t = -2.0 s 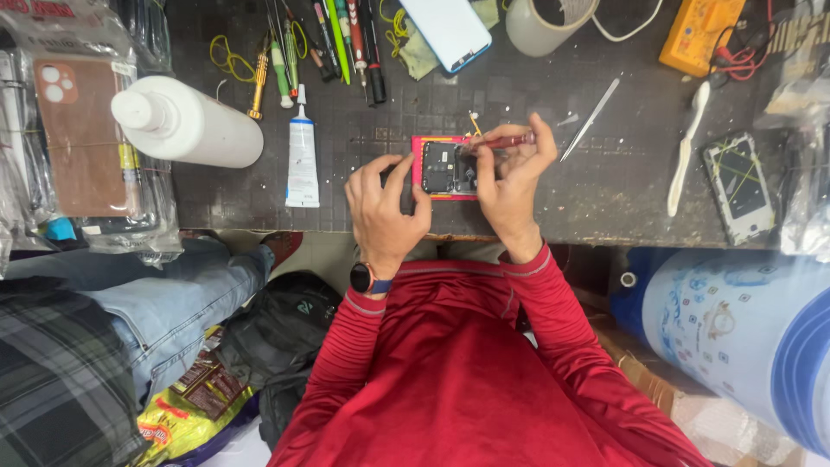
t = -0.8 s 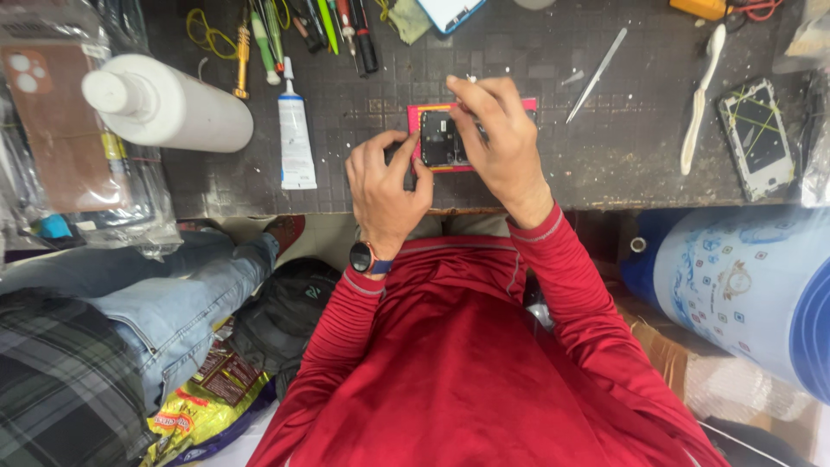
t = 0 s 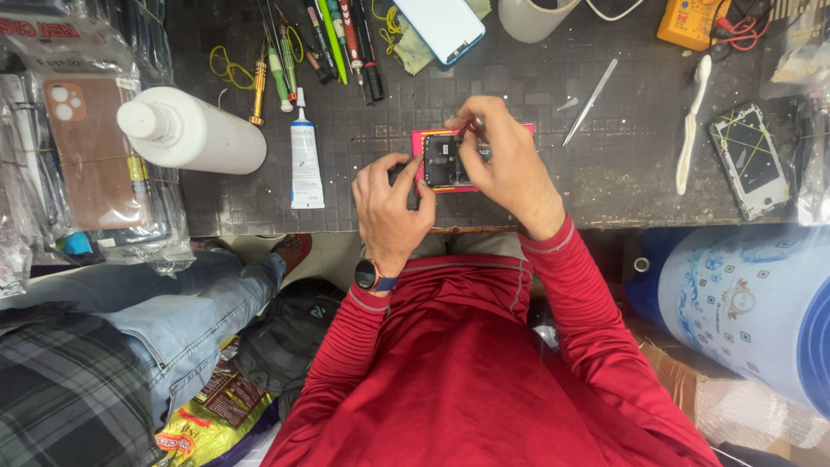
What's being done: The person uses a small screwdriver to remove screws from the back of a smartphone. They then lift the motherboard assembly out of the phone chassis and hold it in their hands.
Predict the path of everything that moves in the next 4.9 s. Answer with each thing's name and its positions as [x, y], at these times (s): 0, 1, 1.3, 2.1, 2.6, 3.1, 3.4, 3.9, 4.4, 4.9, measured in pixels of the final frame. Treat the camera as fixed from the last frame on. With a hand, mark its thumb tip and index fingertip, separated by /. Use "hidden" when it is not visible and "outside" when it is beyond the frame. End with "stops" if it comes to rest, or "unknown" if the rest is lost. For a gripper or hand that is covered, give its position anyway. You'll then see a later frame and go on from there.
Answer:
small red screwdriver: [468, 127] [467, 127] [467, 127] [465, 128] [467, 125] [469, 122] [482, 107] [466, 113] [431, 133] hidden
left hand: [421, 183]/[419, 157] [448, 164]/[434, 132] [452, 162]/[437, 134] [452, 156]/[439, 131] [454, 152]/[442, 132] [439, 155]/[432, 153] [406, 164]/[400, 163] [431, 173]/[421, 163] stops
right hand: [468, 131]/[465, 111] [460, 128]/[470, 105] [473, 141]/[465, 101] [459, 138]/[473, 106] [467, 125]/[472, 111] [483, 120]/[482, 105] [465, 120]/[504, 74] [450, 128]/[480, 85] [431, 136]/[428, 113] [421, 141]/[429, 123]

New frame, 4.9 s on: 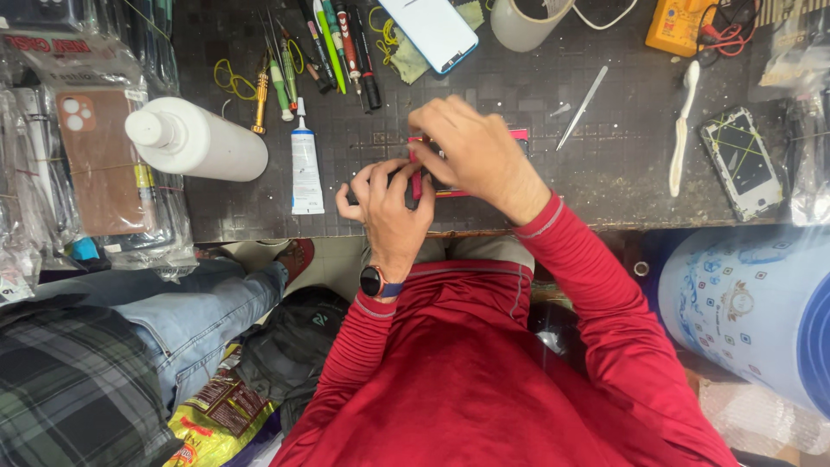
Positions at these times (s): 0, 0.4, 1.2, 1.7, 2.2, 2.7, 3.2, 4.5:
small red screwdriver: hidden hidden [429, 135] [431, 134] hidden hidden hidden [455, 127]
right hand: [419, 148]/[426, 130] [442, 138]/[437, 128] [442, 137]/[424, 121] [435, 141]/[434, 119] [426, 144]/[442, 120] [432, 132]/[439, 113] [428, 126]/[435, 113] [441, 146]/[461, 98]

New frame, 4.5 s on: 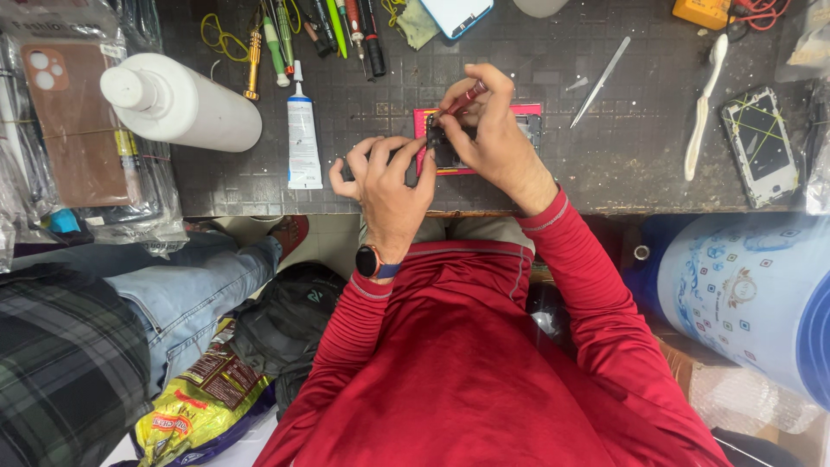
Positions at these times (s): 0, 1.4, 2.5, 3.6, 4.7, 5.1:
small red screwdriver: [462, 100] hidden hidden hidden [460, 116] [458, 119]
right hand: [446, 120]/[471, 67] [423, 114]/[440, 102] [449, 127]/[433, 106] [452, 127]/[433, 101] [469, 108]/[480, 82] [469, 109]/[482, 78]

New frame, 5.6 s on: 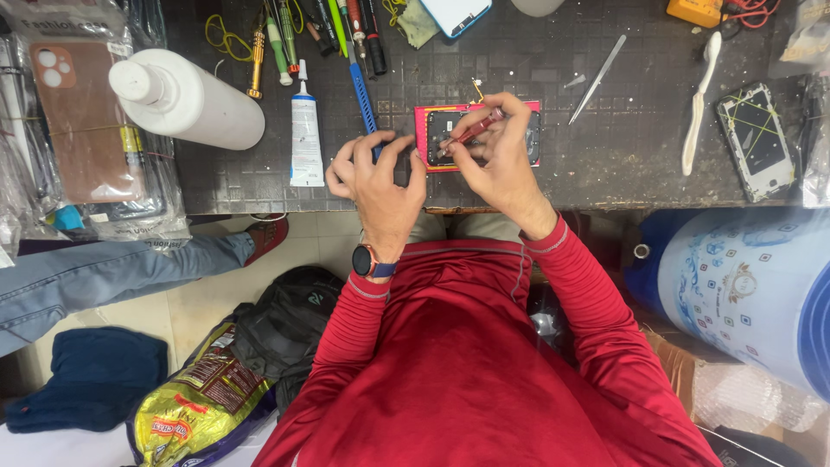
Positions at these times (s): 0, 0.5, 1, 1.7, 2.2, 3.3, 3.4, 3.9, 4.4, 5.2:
small red screwdriver: [473, 131] [448, 157] [423, 156] hidden hidden hidden hidden hidden hidden [457, 129]
right hand: [456, 147]/[486, 101] [437, 172]/[444, 145] [436, 184]/[412, 169] [429, 183]/[428, 160] [447, 176]/[427, 156] [439, 162]/[439, 142] [445, 168]/[431, 145] [443, 168]/[432, 142] [449, 170]/[444, 141] [463, 132]/[462, 115]

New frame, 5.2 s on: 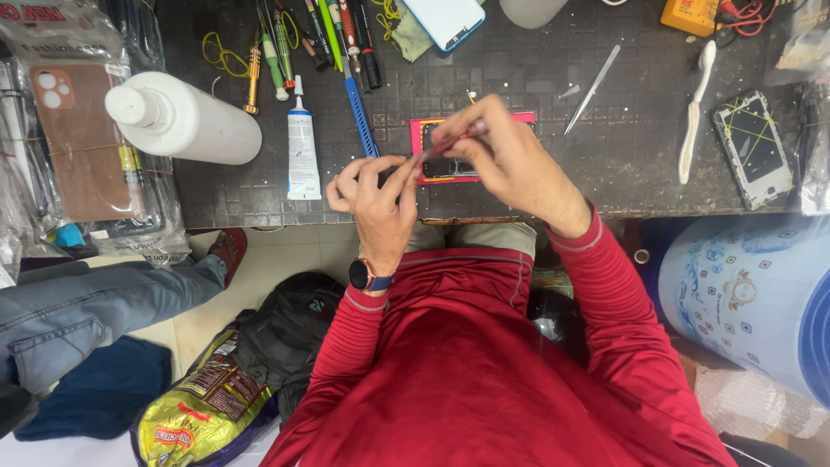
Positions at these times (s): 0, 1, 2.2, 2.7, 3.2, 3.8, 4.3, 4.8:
small red screwdriver: [453, 140] [481, 163] hidden hidden hidden hidden hidden hidden
right hand: [459, 142]/[458, 126] [466, 172]/[489, 142] [471, 187]/[467, 173] [478, 174]/[471, 161] [466, 189]/[474, 159] [472, 171]/[461, 152] [474, 175]/[459, 158] [471, 177]/[455, 160]

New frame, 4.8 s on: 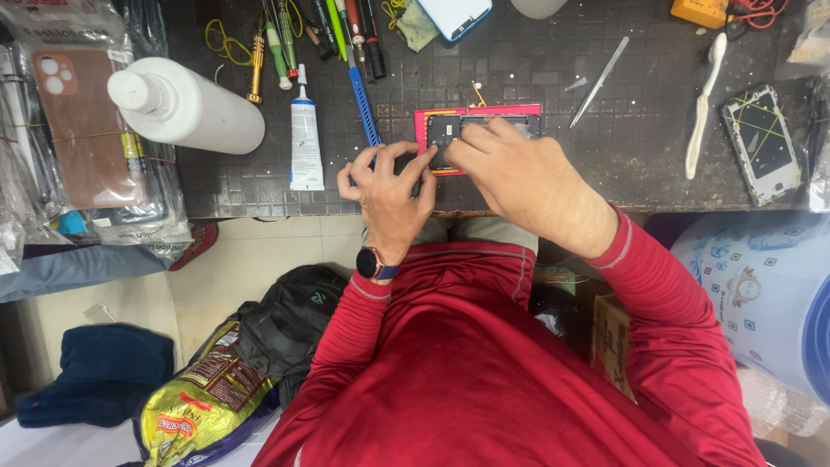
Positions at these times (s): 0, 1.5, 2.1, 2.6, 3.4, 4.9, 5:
small red screwdriver: hidden hidden [509, 97] [490, 111] [464, 126] hidden hidden
right hand: [475, 170]/[459, 153] [487, 168]/[501, 116] [521, 95]/[538, 91] [478, 118]/[510, 79] [460, 134]/[469, 99] [454, 132]/[459, 105] [461, 136]/[467, 115]

